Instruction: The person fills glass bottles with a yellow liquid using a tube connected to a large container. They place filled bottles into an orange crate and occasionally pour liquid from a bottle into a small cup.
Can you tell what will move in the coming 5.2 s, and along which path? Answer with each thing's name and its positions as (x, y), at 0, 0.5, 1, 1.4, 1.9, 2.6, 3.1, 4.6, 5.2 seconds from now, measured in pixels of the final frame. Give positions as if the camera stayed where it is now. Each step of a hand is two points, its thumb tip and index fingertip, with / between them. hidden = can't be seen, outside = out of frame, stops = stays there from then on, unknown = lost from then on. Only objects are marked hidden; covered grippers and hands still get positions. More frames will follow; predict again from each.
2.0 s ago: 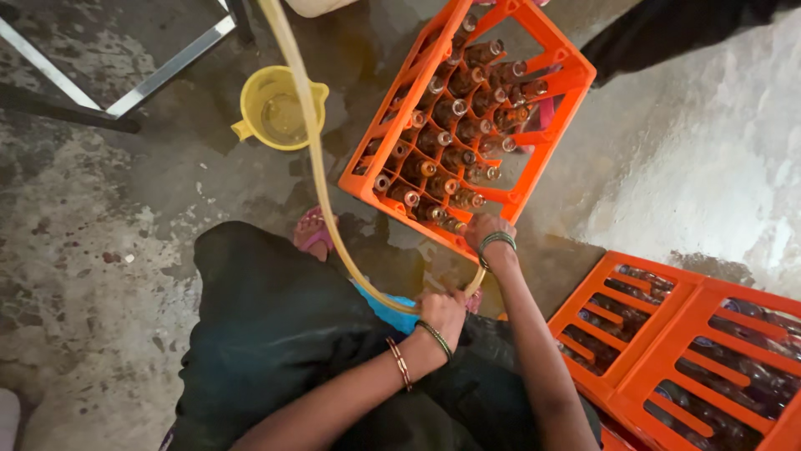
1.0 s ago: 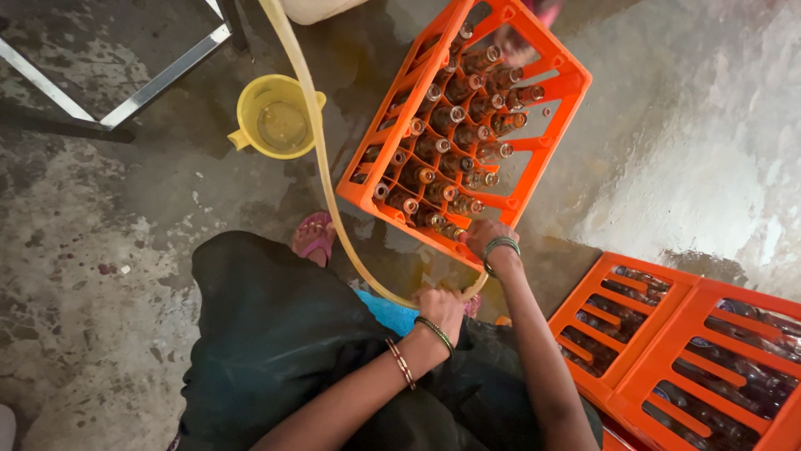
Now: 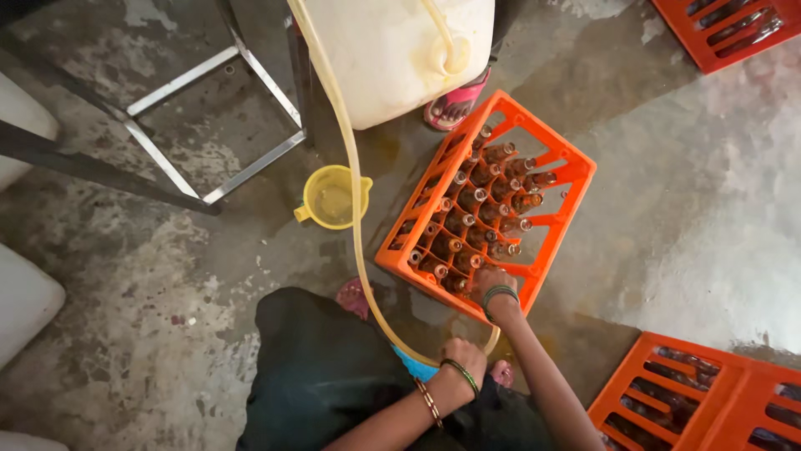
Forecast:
translucent yellowish flexible tube: (358, 244) (357, 266) (361, 275) (360, 272) (359, 273) (359, 261) (360, 260) (366, 268) (367, 268)
left hand: (474, 365)/(471, 363) (493, 363)/(474, 368) (493, 363)/(474, 367) (485, 366)/(480, 363) (489, 364)/(481, 363) (479, 369)/(475, 367) (479, 363)/(476, 360) (471, 367)/(469, 364) (471, 369)/(469, 362)

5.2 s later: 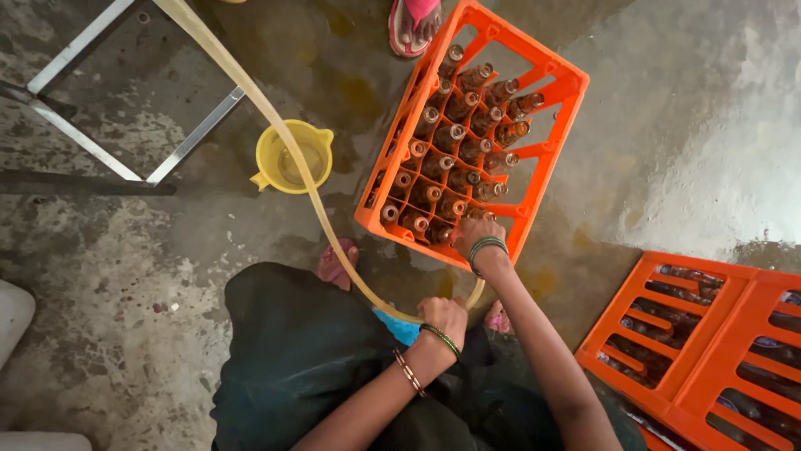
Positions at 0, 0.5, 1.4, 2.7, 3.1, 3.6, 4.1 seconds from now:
left hand: (453, 315)/(451, 308) (452, 323)/(450, 320) (469, 324)/(469, 310) (447, 336)/(445, 321) (427, 280)/(455, 309) (420, 284)/(456, 305) (440, 344)/(428, 324)
right hand: (455, 240)/(464, 230) (453, 236)/(474, 230) (452, 232)/(465, 229) (454, 210)/(468, 206) (448, 214)/(455, 207) (449, 212)/(460, 205) (456, 221)/(463, 221)

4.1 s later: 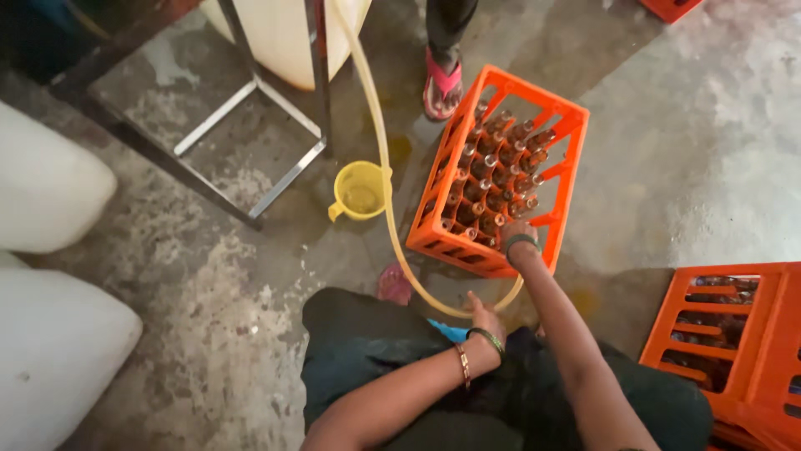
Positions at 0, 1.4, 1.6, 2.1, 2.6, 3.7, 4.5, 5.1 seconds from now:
translucent yellowish flexible tube: (392, 232) (384, 223) (383, 222) (377, 220) (379, 222) (384, 223) (388, 231) (394, 236)
left hand: (501, 341)/(488, 326) (478, 332)/(472, 325) (478, 331)/(471, 330) (486, 336)/(484, 333) (485, 333)/(484, 333) (489, 332)/(486, 330) (494, 331)/(488, 329) (494, 339)/(487, 328)
right hand: (502, 232)/(509, 233) (499, 242)/(501, 244) (501, 241)/(500, 244) (496, 242)/(497, 245) (498, 240)/(499, 244) (508, 248)/(512, 243) stops

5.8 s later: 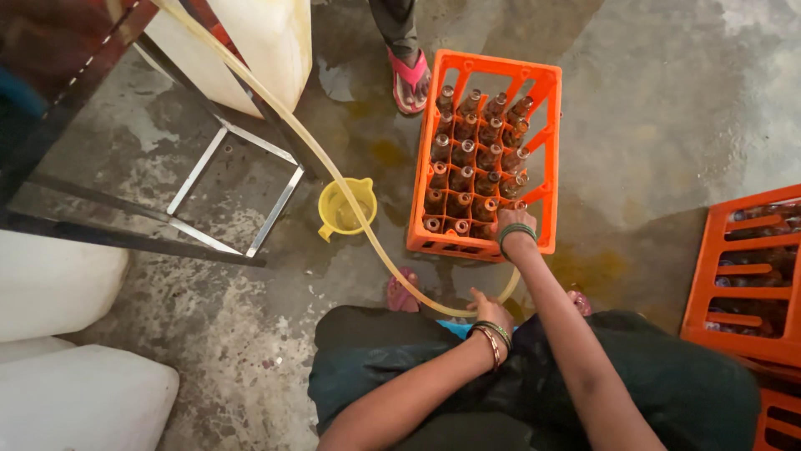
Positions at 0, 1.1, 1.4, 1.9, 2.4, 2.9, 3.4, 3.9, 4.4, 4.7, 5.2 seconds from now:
translucent yellowish flexible tube: (370, 236) (371, 235) (368, 238) (376, 246) (381, 247) stops
right hand: (493, 224)/(504, 224) (494, 225)/(504, 222) (493, 229)/(504, 228) (502, 236)/(508, 229) (498, 235)/(510, 231) (503, 237)/(511, 229) (506, 236)/(511, 228) (508, 236)/(513, 229) (502, 235)/(511, 227) (505, 237)/(511, 228) (510, 237)/(512, 228)

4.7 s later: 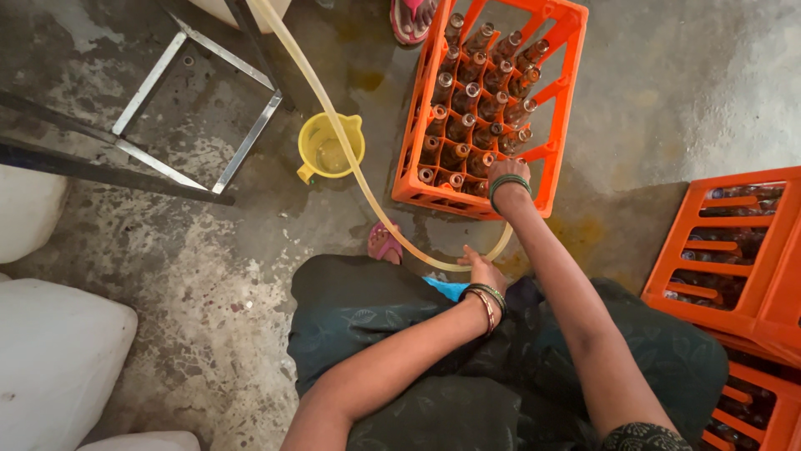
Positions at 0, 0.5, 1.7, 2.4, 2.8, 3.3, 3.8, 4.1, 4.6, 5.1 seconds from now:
translucent yellowish flexible tube: (367, 192) (368, 191) (370, 194) (368, 194) (363, 187) (356, 181) (356, 169) stops

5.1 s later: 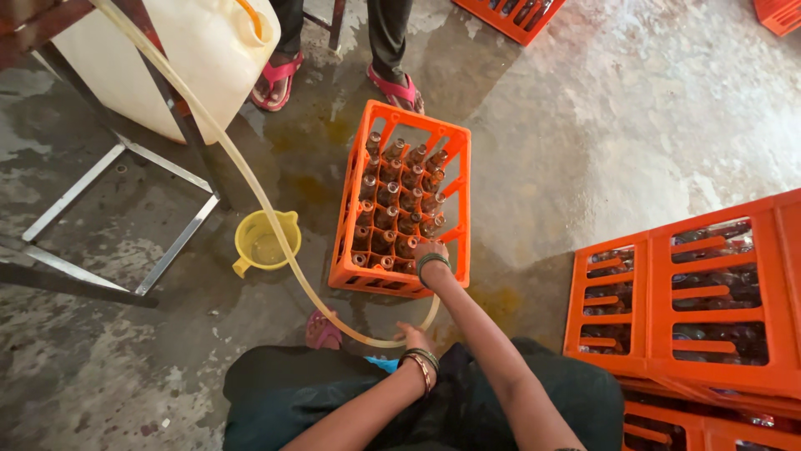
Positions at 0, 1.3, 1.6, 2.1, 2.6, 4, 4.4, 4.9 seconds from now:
translucent yellowish flexible tube: (293, 261) (299, 271) (306, 271) (270, 260) (242, 253) (242, 286) (283, 259) (284, 264)
left hand: (422, 363)/(415, 347) (432, 360)/(426, 351) (431, 360)/(424, 349) (408, 351)/(405, 346) (393, 287)/(395, 285) (383, 272)/(386, 255) (378, 261)/(368, 249) (365, 267)/(369, 253)
right hand: (416, 264)/(423, 260) (428, 264)/(435, 262) (422, 261)/(419, 256) (420, 251)/(423, 241) (430, 204)/(430, 180) (258, 162)/(255, 123) outside (191, 183)/(191, 70)

